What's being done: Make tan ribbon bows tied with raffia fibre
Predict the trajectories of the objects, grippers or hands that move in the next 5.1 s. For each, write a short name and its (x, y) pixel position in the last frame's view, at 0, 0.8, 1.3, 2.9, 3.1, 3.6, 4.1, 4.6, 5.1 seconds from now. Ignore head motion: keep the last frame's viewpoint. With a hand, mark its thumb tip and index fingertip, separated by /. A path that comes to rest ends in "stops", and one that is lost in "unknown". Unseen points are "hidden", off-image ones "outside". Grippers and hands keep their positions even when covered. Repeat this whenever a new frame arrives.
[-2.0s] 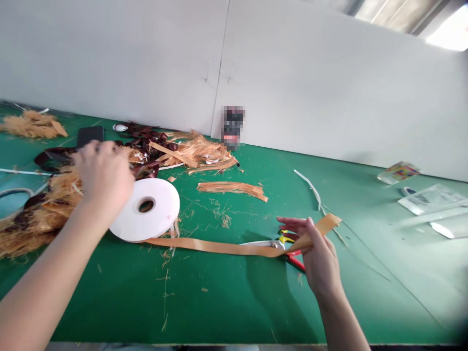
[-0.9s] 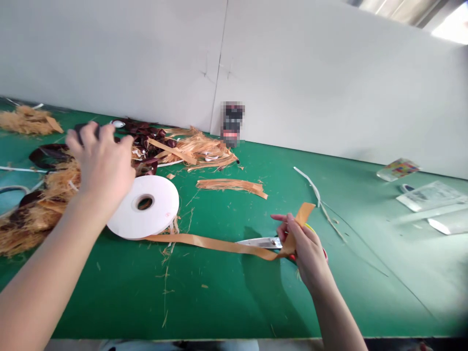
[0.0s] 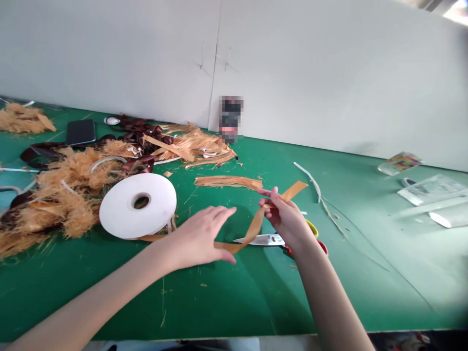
red and yellow scissors: (279, 240) (279, 240) (279, 240) (286, 250) (254, 257) (222, 255) (213, 245) (210, 245) (211, 250)
short tan ribbon strip: (263, 211) (232, 199) (232, 201) (228, 200) (234, 200) stops
left hand: (230, 250)/(233, 212) (200, 202)/(207, 199) (188, 205)/(197, 210) (181, 198)/(199, 189) (181, 198)/(198, 186) (182, 198)/(198, 188) (185, 199)/(198, 190) stops
right hand: (269, 185)/(260, 192) (257, 190)/(266, 190) (262, 191)/(270, 190) (296, 258)/(280, 292) (262, 251)/(252, 306) (231, 237)/(219, 301) (219, 225)/(212, 274) (212, 221)/(205, 269) (205, 241)/(210, 281)

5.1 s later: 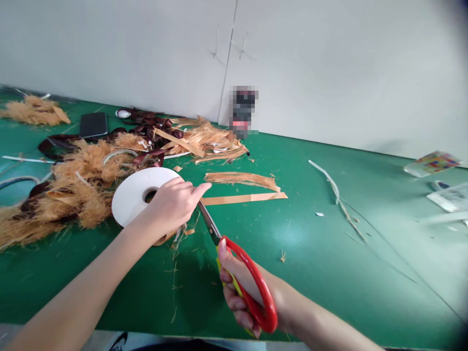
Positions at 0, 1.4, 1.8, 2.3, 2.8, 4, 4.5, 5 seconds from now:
white spool of tan ribbon: (147, 197) (147, 197) (144, 203) (158, 197) stops
red and yellow scissors: (224, 250) (294, 214) (330, 212) (326, 200) (312, 239) (236, 293) (232, 291) (229, 281)
long tan ribbon strip: hidden (235, 229) (234, 222) (242, 215) (238, 221) (225, 251) (232, 253) (239, 247)
left hand: (195, 193)/(207, 187) (206, 217)/(213, 224) (187, 212)/(196, 205) (189, 215)/(197, 212) (189, 223)/(193, 223) (193, 216)/(194, 223) stops
right hand: (217, 240)/(222, 281) (263, 237)/(280, 239) (293, 227)/(312, 231) (300, 208)/(317, 212) (329, 228)/(305, 282) (227, 280)/outside (228, 286)/outside unknown

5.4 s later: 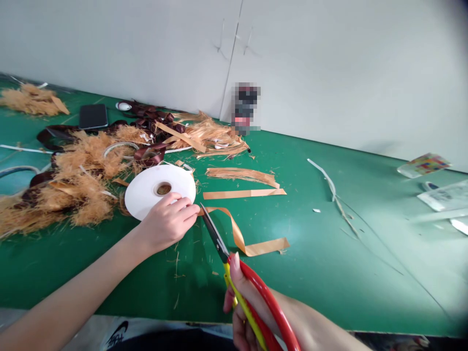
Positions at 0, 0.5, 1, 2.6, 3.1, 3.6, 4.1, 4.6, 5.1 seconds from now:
white spool of tan ribbon: (161, 192) (161, 192) (161, 191) (21, 162) (34, 157) stops
red and yellow scissors: (229, 263) (229, 256) (274, 264) (303, 206) (304, 201) (307, 210) stops
long tan ribbon strip: (239, 240) (244, 203) (244, 198) (244, 198) (253, 201) (270, 194) (263, 193) (271, 194) (259, 196)
left hand: (196, 211)/(195, 216) (197, 212)/(196, 217) (186, 205)/(182, 190) (112, 134)/(98, 124) (214, 188)/(219, 195) (265, 137)/(265, 126) (269, 143)/(265, 136) (273, 141)/(266, 136) (259, 141)/(254, 149)
right hand: (229, 264)/(229, 316) (218, 253)/(227, 295) (279, 288)/(285, 296) (301, 210)/(313, 219) (290, 201)/(304, 207) (266, 152)/(254, 161) (264, 131)/(262, 146) (273, 123)/(266, 143) (270, 129)/(264, 140)

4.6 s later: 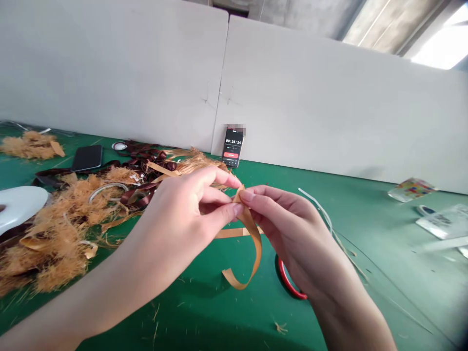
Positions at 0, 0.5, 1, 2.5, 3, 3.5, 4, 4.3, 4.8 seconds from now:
long tan ribbon strip: (257, 246) (245, 249) (230, 256) (212, 275) (207, 281) (207, 285) (215, 269) (213, 262) (210, 263)
left hand: (246, 204)/(241, 195) (233, 203)/(227, 216) (249, 217)/(237, 195) (237, 236)/(232, 244) (235, 249)/(232, 257) (235, 252)/(232, 260) (229, 235)/(226, 240) (226, 229)/(225, 239) (236, 244)/(227, 231)
right hand: (243, 189)/(238, 208) (241, 194)/(237, 205) (237, 206)/(241, 195) (246, 207)/(255, 199) (241, 227)/(244, 241) (237, 231)/(241, 241) (231, 237)/(241, 221) (239, 240)/(249, 222) (242, 231)/(255, 215)

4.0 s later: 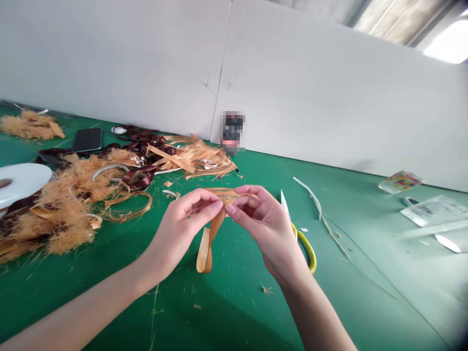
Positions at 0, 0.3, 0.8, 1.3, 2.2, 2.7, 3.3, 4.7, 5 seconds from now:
long tan ribbon strip: (211, 239) (209, 232) (207, 234) (205, 233) (206, 231) (206, 223) (223, 239) (242, 262) (242, 262)
left hand: (224, 203)/(221, 209) (222, 196)/(220, 205) (229, 211)/(222, 202) (224, 212)/(217, 204) (219, 209)/(213, 204) (217, 201)/(207, 199) (229, 203)/(223, 213) (228, 200)/(221, 211) (229, 200)/(225, 208)
right hand: (226, 203)/(235, 193) (233, 205)/(243, 193) (236, 198)/(249, 188) (235, 198)/(248, 188) (236, 201)/(253, 190) (257, 191)/(265, 185) (230, 217)/(247, 201) (236, 214)/(251, 206) (236, 215)/(250, 206)

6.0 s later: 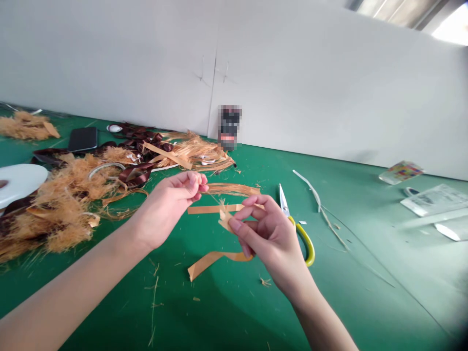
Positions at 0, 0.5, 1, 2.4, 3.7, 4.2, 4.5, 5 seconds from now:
long tan ribbon strip: (238, 256) (241, 256) (244, 267) (251, 270) (238, 256) (190, 242) (180, 222) (174, 214)
left hand: (206, 184)/(199, 194) (207, 185)/(202, 193) (213, 201)/(205, 215) (123, 150)/(118, 188) (244, 204)/(246, 201) (235, 196)/(237, 192) (234, 178)/(238, 178) (222, 171)/(225, 181)
right hand: (231, 218)/(245, 207) (234, 216)/(248, 211) (232, 221)/(242, 217) (259, 217)/(255, 215) (261, 155)/(265, 174) (253, 170)/(238, 193) (250, 158)/(230, 145) (277, 130)/(240, 151)

